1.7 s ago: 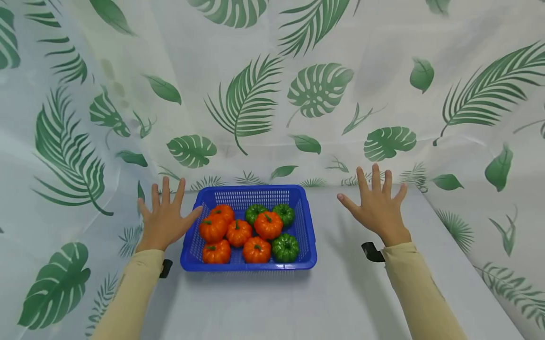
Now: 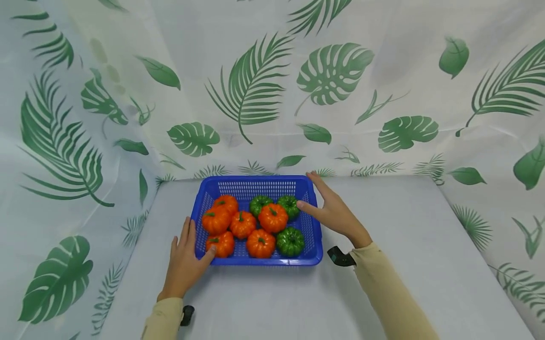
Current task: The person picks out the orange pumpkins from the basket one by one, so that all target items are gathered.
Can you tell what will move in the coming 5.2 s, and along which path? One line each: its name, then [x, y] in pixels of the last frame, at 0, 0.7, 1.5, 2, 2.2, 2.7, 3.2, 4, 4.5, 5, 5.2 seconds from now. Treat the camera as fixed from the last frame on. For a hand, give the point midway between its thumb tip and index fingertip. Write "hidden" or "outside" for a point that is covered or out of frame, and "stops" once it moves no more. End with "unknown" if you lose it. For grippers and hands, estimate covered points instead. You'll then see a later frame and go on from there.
orange pumpkin: [273, 218] [273, 218] [270, 218] [273, 212] [278, 207] [299, 200] [330, 192] [335, 202] [333, 206] stops
right hand: [311, 188] [283, 205] [275, 214] [279, 208] [286, 203] [307, 195] [337, 188] [343, 198] [342, 201] [343, 201] [346, 196]

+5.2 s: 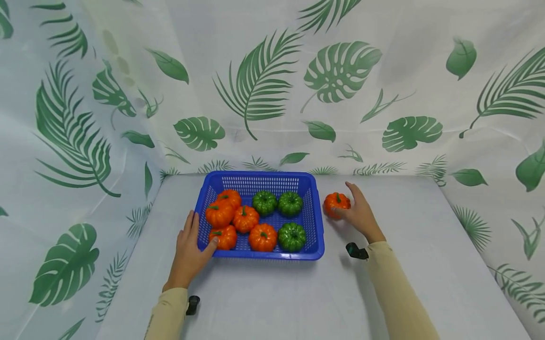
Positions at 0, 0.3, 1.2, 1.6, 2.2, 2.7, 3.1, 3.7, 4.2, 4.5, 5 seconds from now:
orange pumpkin: [219, 214] [219, 214] [219, 214] [219, 214] [219, 214] [219, 214] [218, 214] [219, 212] [231, 208] [245, 206] [271, 204]
right hand: [348, 194] [347, 183] [301, 176] [278, 183] [246, 193] [229, 203] [225, 208] [226, 207] [239, 204] [253, 202] [279, 201]

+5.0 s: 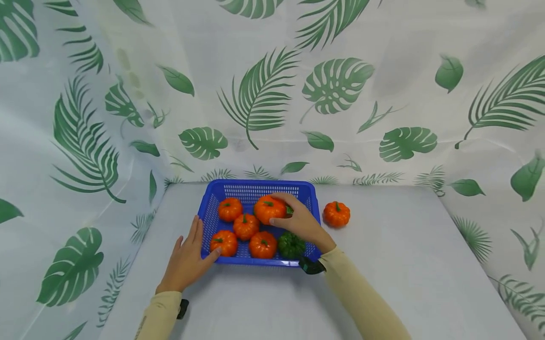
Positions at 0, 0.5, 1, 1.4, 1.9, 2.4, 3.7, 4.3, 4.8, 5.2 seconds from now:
orange pumpkin: [270, 210] [296, 210] [327, 215] [342, 227] [342, 236] [340, 241] stops
right hand: [278, 207] [306, 208] [336, 213] [351, 225] [352, 234] [351, 240] [303, 207] [271, 221] [266, 238] [266, 242]

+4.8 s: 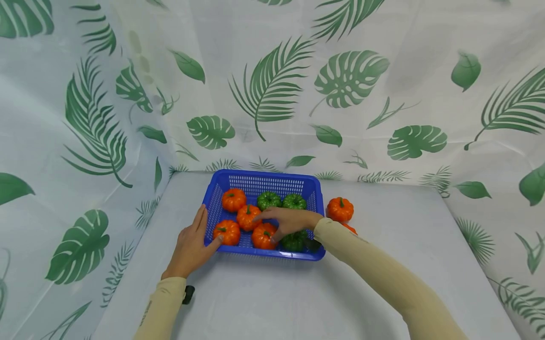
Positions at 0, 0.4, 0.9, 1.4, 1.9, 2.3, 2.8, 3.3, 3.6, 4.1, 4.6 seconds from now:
orange pumpkin: [265, 236] [265, 236] [264, 236] [265, 232] [273, 221] [288, 214] [318, 209] [344, 209] [357, 206] [373, 205] [378, 209]
right hand: [270, 231] [270, 235] [271, 236] [273, 228] [280, 217] [296, 210] [327, 205] [355, 205] [365, 202] [382, 201] [389, 206]

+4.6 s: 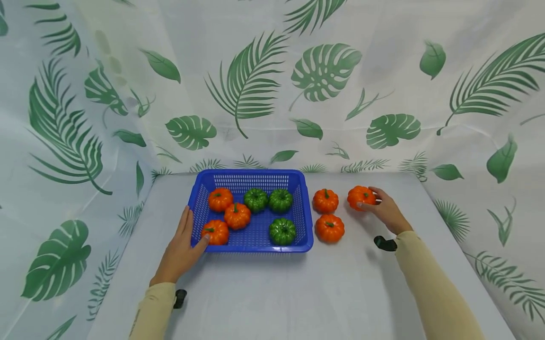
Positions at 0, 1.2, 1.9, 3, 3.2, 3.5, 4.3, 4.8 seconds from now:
orange pumpkin: [361, 198] [353, 203] stops
right hand: [371, 195] [364, 199] [365, 199] [368, 174] [361, 170] [343, 169] [288, 178] [265, 192]

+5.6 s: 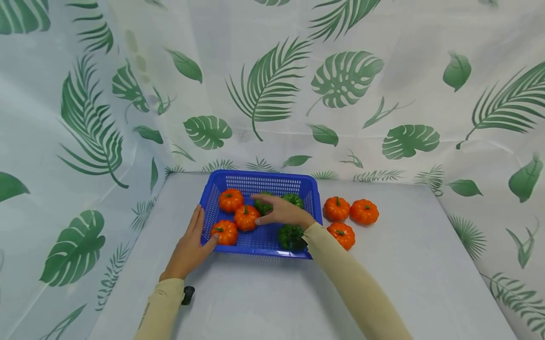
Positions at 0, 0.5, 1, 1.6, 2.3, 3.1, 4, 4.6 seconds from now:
orange pumpkin: [247, 218] [246, 218] [246, 218] [247, 217] [254, 209] [274, 208] [312, 209] [333, 213]
right hand: [262, 208] [252, 212] [249, 219] [253, 215] [260, 206] [282, 205] [318, 205] [341, 209]

